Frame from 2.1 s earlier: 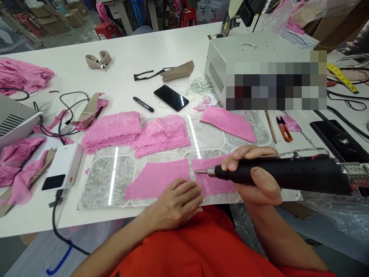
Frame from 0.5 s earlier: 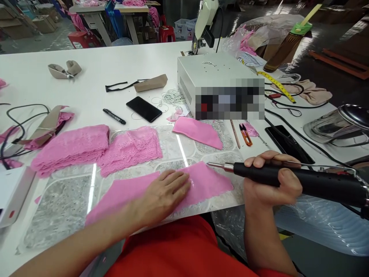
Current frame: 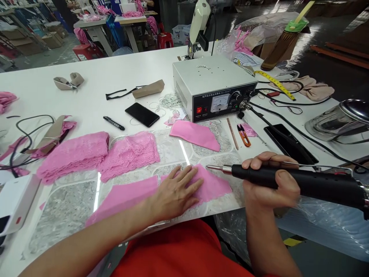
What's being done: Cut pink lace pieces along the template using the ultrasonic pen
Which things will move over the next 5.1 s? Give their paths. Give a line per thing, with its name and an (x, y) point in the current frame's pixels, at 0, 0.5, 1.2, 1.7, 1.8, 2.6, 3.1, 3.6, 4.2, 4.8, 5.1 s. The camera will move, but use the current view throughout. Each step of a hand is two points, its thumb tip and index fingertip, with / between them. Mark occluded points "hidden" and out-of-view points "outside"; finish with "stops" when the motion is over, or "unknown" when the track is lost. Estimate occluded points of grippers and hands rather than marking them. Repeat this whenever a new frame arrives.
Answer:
black ultrasonic pen: (301, 183) (285, 177) (280, 174) (365, 209) (367, 211) (347, 208) (325, 200) (310, 193) (293, 183) stops
right hand: (278, 174)/(276, 162) (261, 171)/(258, 160) (252, 165)/(254, 160) (332, 198)/(325, 183) (332, 200)/(325, 186) (319, 198)/(312, 186) (293, 188)/(291, 176) (286, 185)/(283, 174) (267, 176)/(266, 165) stops

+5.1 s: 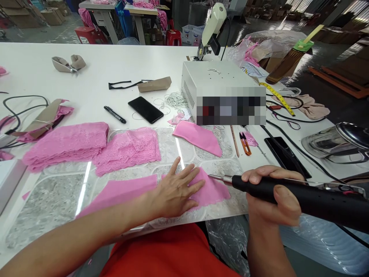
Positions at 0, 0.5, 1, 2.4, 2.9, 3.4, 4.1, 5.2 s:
black ultrasonic pen: (303, 198) (288, 196) (260, 187) (267, 183) (332, 213) (305, 218) (238, 197) (238, 197)
layered pink lace panel: (206, 189) (206, 189) (206, 189) (206, 189) (194, 192) (190, 191) (136, 199) (128, 206)
layered pink lace panel: (123, 192) (123, 192) (123, 192) (123, 192) (123, 192) (123, 192) (123, 192) (123, 218)
left hand: (199, 205)/(205, 182) (170, 206)/(178, 187) (163, 210)/(168, 190) (152, 183)/(161, 178) (221, 188)/(226, 187) (210, 179)/(206, 180) (83, 215)/(90, 220) (74, 242)/(87, 230)
right hand: (277, 189)/(276, 178) (263, 187)/(262, 175) (240, 180)/(241, 170) (294, 185)/(283, 172) (319, 195)/(314, 185) (268, 207)/(266, 197) (159, 214)/(151, 213) (152, 223)/(145, 221)

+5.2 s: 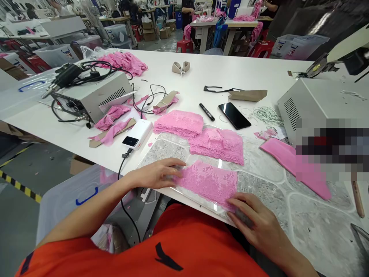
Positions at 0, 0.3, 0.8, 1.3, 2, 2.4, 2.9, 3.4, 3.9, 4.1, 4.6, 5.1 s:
layered pink lace panel: (208, 182) (208, 180) (188, 92) (175, 117) hidden hidden hidden hidden hidden hidden hidden hidden
layered pink lace panel: (203, 189) (205, 186) (185, 95) hidden hidden hidden hidden hidden hidden hidden hidden hidden
sheer pink lace piece: hidden hidden hidden (209, 139) (220, 134) (218, 134) (215, 135) (254, 137) (295, 184) (291, 187) (303, 207) (283, 188)
left hand: (177, 183)/(182, 180) (177, 173)/(179, 176) (163, 98)/(164, 102) (191, 137)/(192, 139) (208, 143)/(207, 147) (206, 142)/(208, 146) (205, 143)/(210, 142) (249, 126)/(242, 130) (268, 181)/(276, 181) (264, 188)/(262, 187) (280, 207)/(276, 209) (320, 233)/(322, 233)
right hand: (233, 208)/(227, 202) (237, 195)/(234, 197) (210, 102)/(207, 105) (221, 140)/(218, 137) (214, 149)/(210, 147) (214, 148)/(211, 147) (221, 137)/(221, 141) (303, 123)/(296, 129) (325, 218)/(322, 222) (334, 232)/(329, 236) (363, 259)/(356, 254) (351, 249)/(339, 249)

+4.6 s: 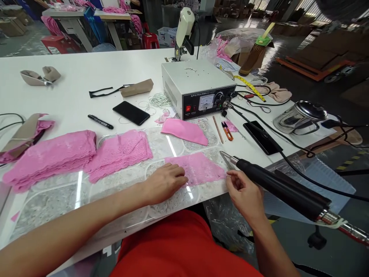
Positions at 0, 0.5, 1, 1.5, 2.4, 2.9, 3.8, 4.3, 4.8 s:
sheer pink lace piece: (197, 168) (186, 161) (206, 172) (193, 167) stops
left hand: (184, 180)/(186, 182) (211, 176)/(214, 174) (202, 168)/(206, 169) (181, 189)/(188, 187) (192, 186)/(191, 184) (191, 183)/(191, 186) stops
right hand: (227, 177)/(226, 176) (223, 175)/(221, 179) (224, 191)/(225, 199) (196, 183)/(194, 187) (197, 183)/(197, 189) (199, 183)/(197, 190) (197, 183)/(197, 189) (198, 183)/(198, 190) (197, 183)/(195, 185)

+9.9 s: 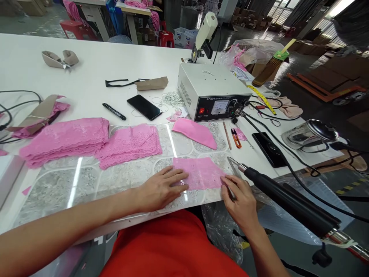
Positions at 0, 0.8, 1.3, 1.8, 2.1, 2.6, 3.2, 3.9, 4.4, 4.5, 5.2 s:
sheer pink lace piece: (198, 172) (155, 198) stops
sheer pink lace piece: hidden (138, 144) (134, 145) (140, 141) (133, 137) (126, 192) (132, 186) (135, 184) stops
left hand: (181, 195)/(190, 190) (126, 149)/(129, 147) (124, 155)/(124, 149) (143, 150)/(136, 145) (124, 144)/(125, 144) (90, 216)/(104, 208) (126, 220)/(136, 211) (137, 204)/(134, 208) (137, 204)/(137, 206) (137, 203)/(137, 206) (133, 204)/(136, 207)
right hand: (225, 186)/(220, 177) (167, 151)/(162, 149) (147, 138)/(146, 142) (144, 138)/(144, 141) (146, 135)/(146, 139) (151, 197)/(151, 202) (138, 201)/(143, 205) (143, 198)/(143, 203) stops

